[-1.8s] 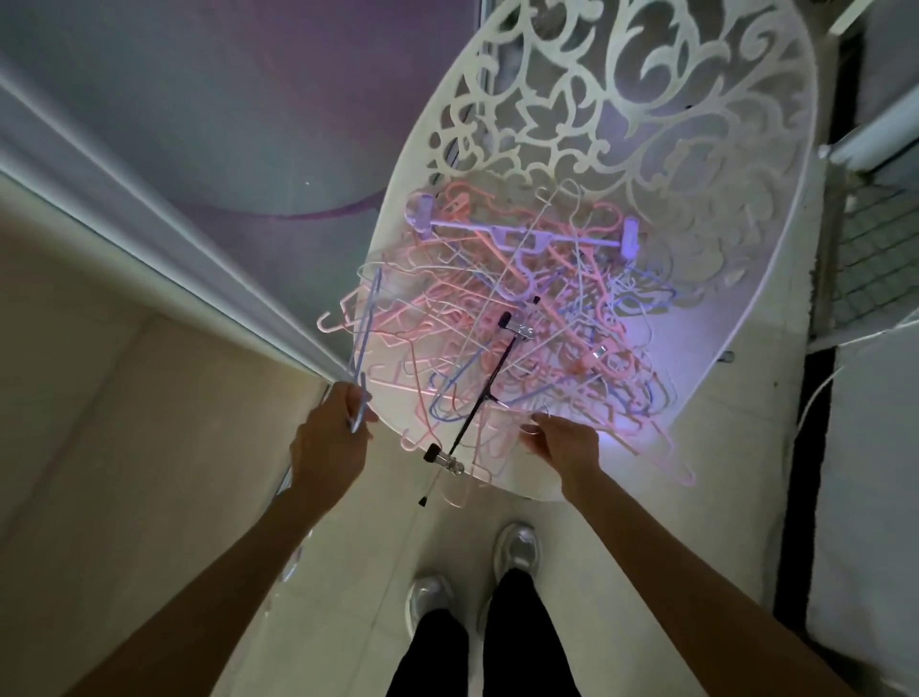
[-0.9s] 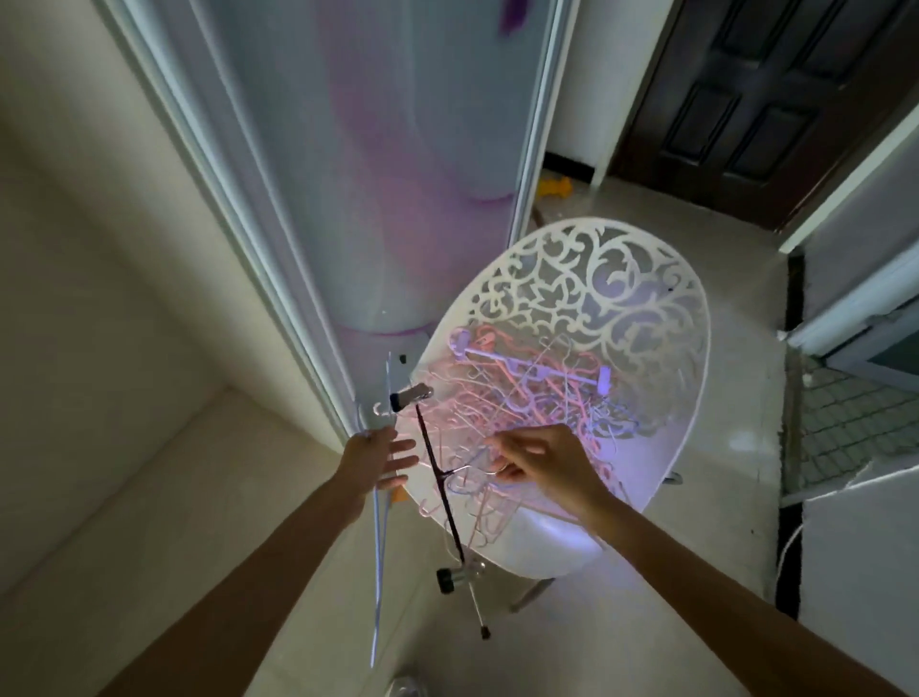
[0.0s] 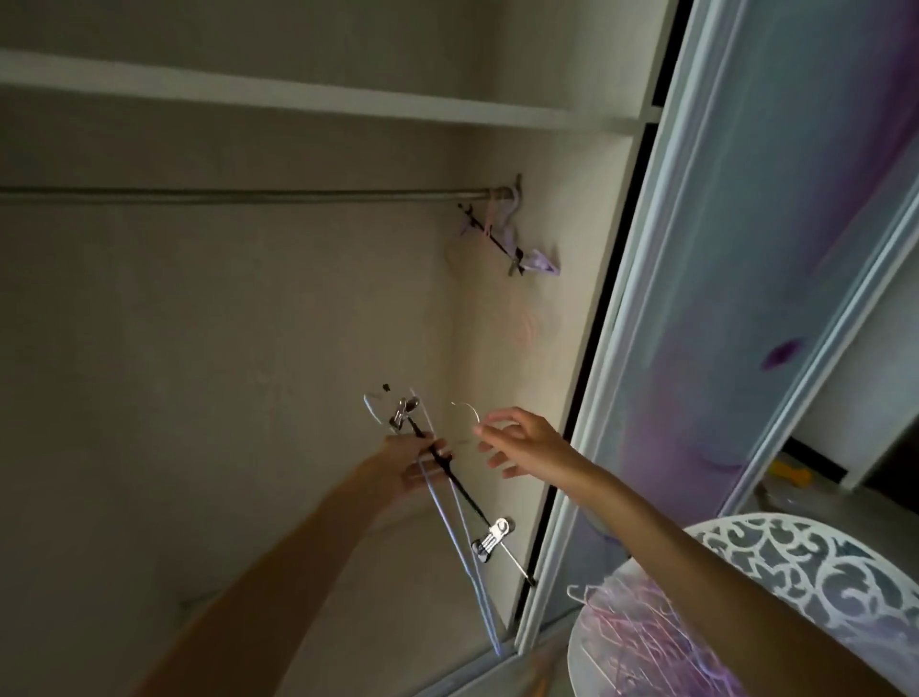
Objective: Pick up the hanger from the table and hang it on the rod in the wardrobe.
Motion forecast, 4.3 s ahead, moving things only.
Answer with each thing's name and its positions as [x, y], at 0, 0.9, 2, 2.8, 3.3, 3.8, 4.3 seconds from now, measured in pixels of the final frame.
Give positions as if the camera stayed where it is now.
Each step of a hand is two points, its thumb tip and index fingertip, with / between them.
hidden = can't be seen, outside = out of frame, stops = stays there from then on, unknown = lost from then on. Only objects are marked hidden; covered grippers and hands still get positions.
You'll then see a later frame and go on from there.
black metal clip hanger: [449, 476] [425, 294] [446, 245] [467, 243] [476, 240] stops
light blue wire hanger: [445, 517] [399, 345] [372, 330] [367, 316] [383, 315] [456, 318] [460, 276]
left hand: [435, 444]/[439, 443] [383, 297]/[393, 297] [384, 278]/[391, 273] [381, 269]/[391, 267] [400, 260]/[401, 270] [450, 252]/[444, 271] [388, 207]/[396, 182]
right hand: [471, 427]/[478, 425] [446, 299]/[443, 294] [452, 249]/[454, 249] [470, 209]/[463, 187] [473, 202]/[472, 180] [440, 278]/[434, 293] [466, 239]/[460, 260]

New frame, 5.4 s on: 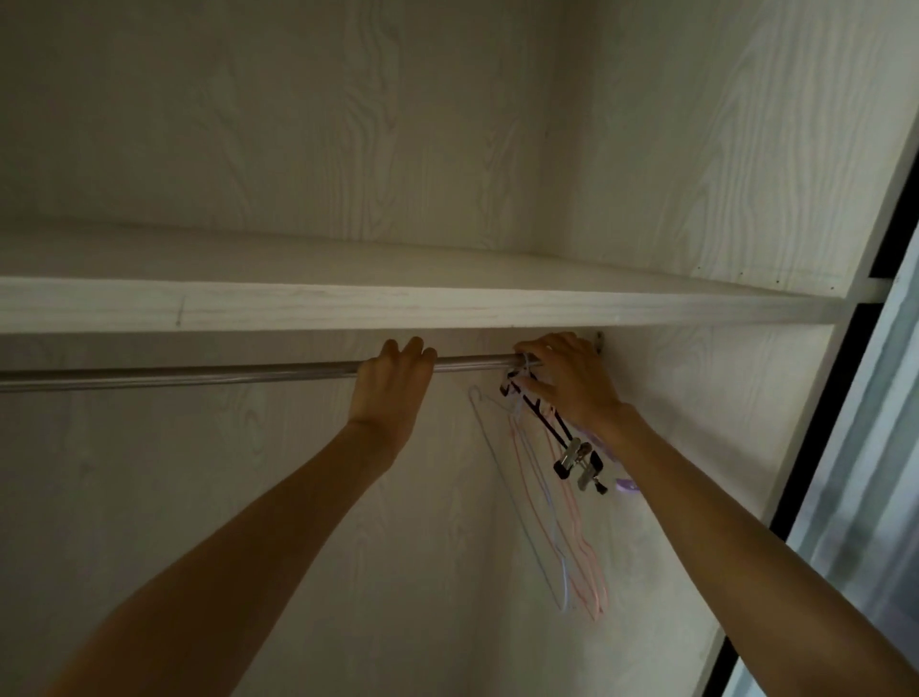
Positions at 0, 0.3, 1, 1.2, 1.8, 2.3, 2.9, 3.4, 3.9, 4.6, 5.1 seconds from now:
left hand: [390, 382]/[419, 353] [391, 388]/[418, 356] outside outside outside outside outside outside outside outside outside
right hand: [519, 378]/[519, 348] [534, 380]/[530, 341] outside outside outside outside outside outside outside outside outside

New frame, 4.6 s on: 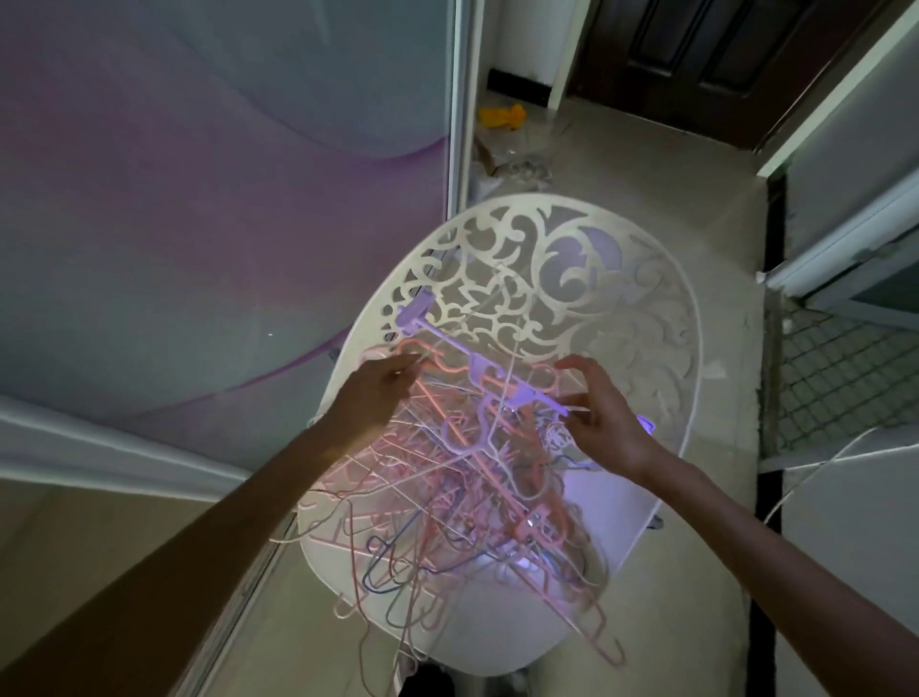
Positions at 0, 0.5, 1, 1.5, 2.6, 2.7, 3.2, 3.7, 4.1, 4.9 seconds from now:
purple plastic clip hanger: [503, 379] [571, 411] [734, 556] outside hidden hidden hidden hidden hidden hidden
white wire hanger: [424, 402] [456, 459] hidden hidden hidden hidden hidden hidden hidden hidden
left hand: [420, 361]/[440, 355] [431, 441]/[448, 421] unknown
right hand: [576, 417]/[552, 369] [641, 418]/[609, 402] [729, 641]/[729, 657] unknown

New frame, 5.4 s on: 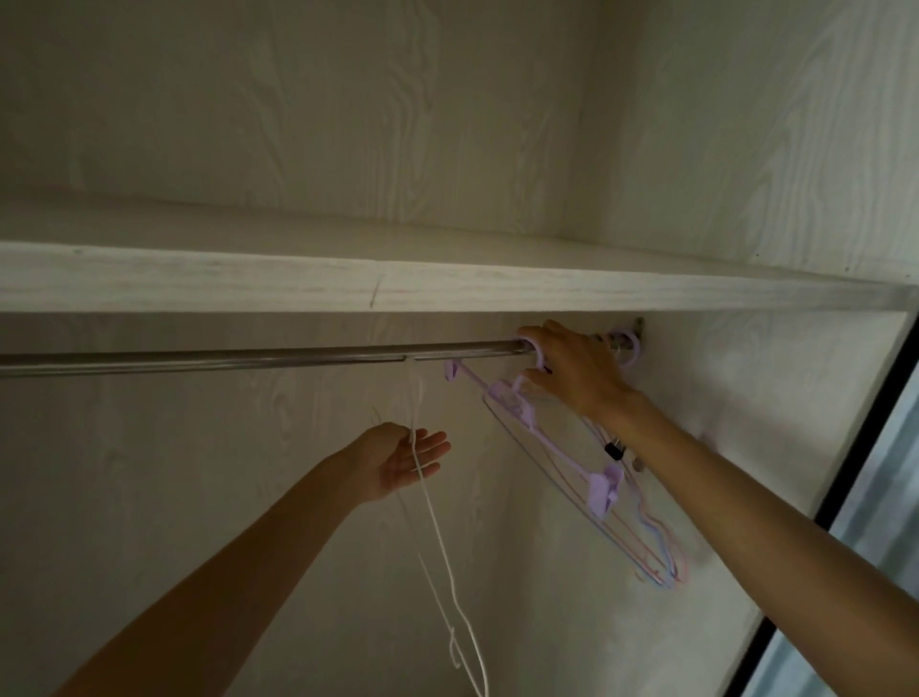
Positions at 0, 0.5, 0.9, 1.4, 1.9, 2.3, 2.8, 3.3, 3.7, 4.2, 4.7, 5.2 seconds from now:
purple plastic clip hanger: [517, 410] [563, 408] stops
white wire hanger: [427, 539] [465, 554] [539, 528] [548, 494] [533, 467] [553, 478] [557, 482] [553, 467] stops
left hand: [414, 442]/[429, 441] [451, 450]/[467, 446] [521, 414]/[541, 428] [462, 358]/[456, 330] [463, 340]/[461, 331] [462, 341]/[463, 326] [459, 357]/[463, 328] [666, 641]/[672, 614] outside outside outside outside
right hand: [525, 367]/[517, 329] [563, 355]/[566, 333] [524, 456]/[526, 480] [545, 435]/[546, 452] [524, 367]/[521, 328] [549, 367]/[538, 339] [571, 379]/[566, 333] outside outside outside outside outside

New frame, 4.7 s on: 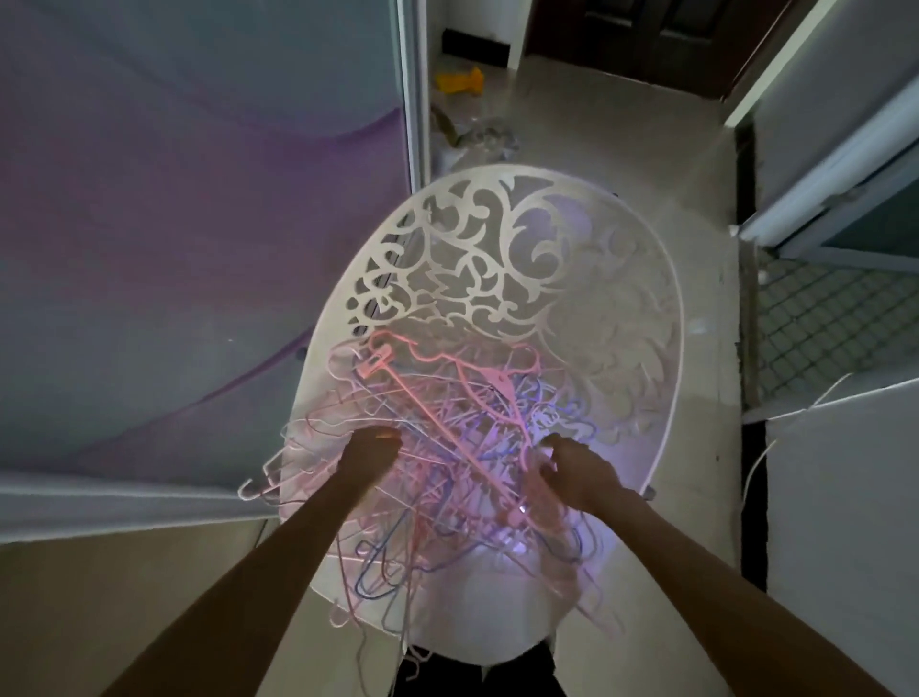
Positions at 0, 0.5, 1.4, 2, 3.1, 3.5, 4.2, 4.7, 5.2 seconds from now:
pink plastic clip hanger: [462, 402] [464, 411] [466, 462] [258, 577] [363, 563] [341, 675] hidden hidden hidden
thin pink wire hanger: hidden hidden hidden [394, 457] [321, 567] outside hidden hidden hidden
left hand: [394, 442]/[398, 436] [428, 411]/[427, 414] [436, 447]/[405, 403] [200, 522]/[223, 512] [330, 502]/[332, 505] [276, 638]/[275, 631] unknown
right hand: [542, 464]/[542, 446] [532, 436]/[529, 434] [506, 405]/[492, 394] [430, 458]/[440, 407] [323, 585]/[313, 582] outside unknown

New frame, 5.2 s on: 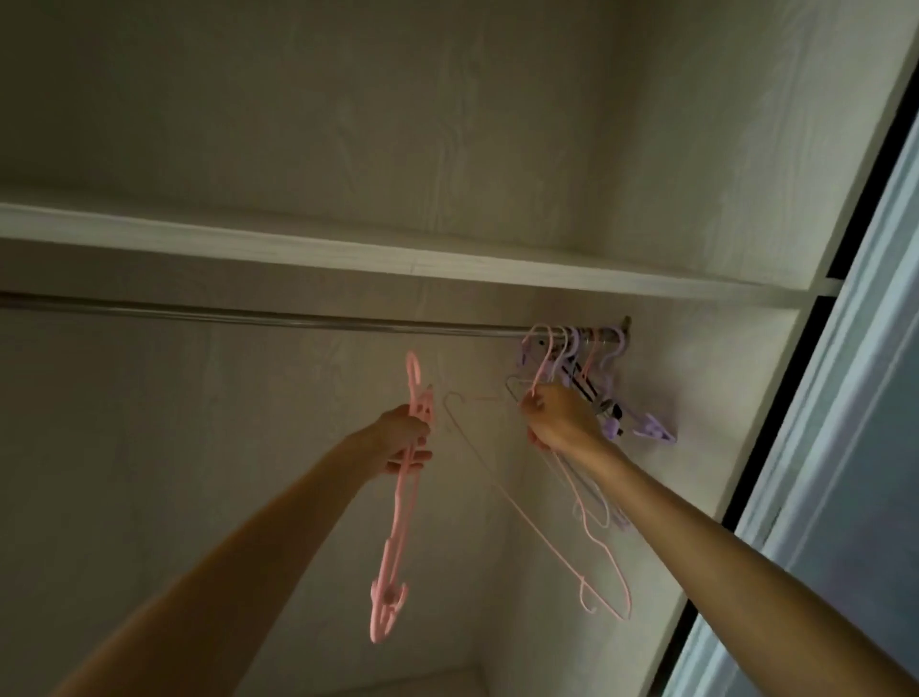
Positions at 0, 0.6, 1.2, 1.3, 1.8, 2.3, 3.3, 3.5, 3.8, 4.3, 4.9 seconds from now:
pink plastic clip hanger: [402, 503] [408, 471] [413, 463] [412, 463] [404, 461] [401, 528] [374, 516] [338, 504] [372, 526] [498, 442] [518, 433]
thin pink wire hanger: [538, 481] [513, 434] [486, 421] [493, 424] [536, 420] [513, 418] stops
left hand: [424, 435]/[428, 418] [429, 414]/[430, 392] [435, 408]/[440, 387] [435, 410]/[441, 387] [430, 409]/[435, 391] [410, 467]/[417, 465] [363, 437]/[351, 468] [344, 431]/[338, 464] [401, 408]/[392, 436] [467, 306]/[453, 310] [431, 331]/[443, 319]
right hand: [527, 394]/[525, 423] [507, 369]/[512, 385] [509, 357]/[507, 322] [518, 359]/[515, 324] [540, 349]/[543, 316] [404, 511]/[404, 501] [412, 479]/[417, 487] [395, 453]/[402, 414] [371, 464]/[392, 443] [506, 383]/[501, 379] [523, 375]/[525, 368]

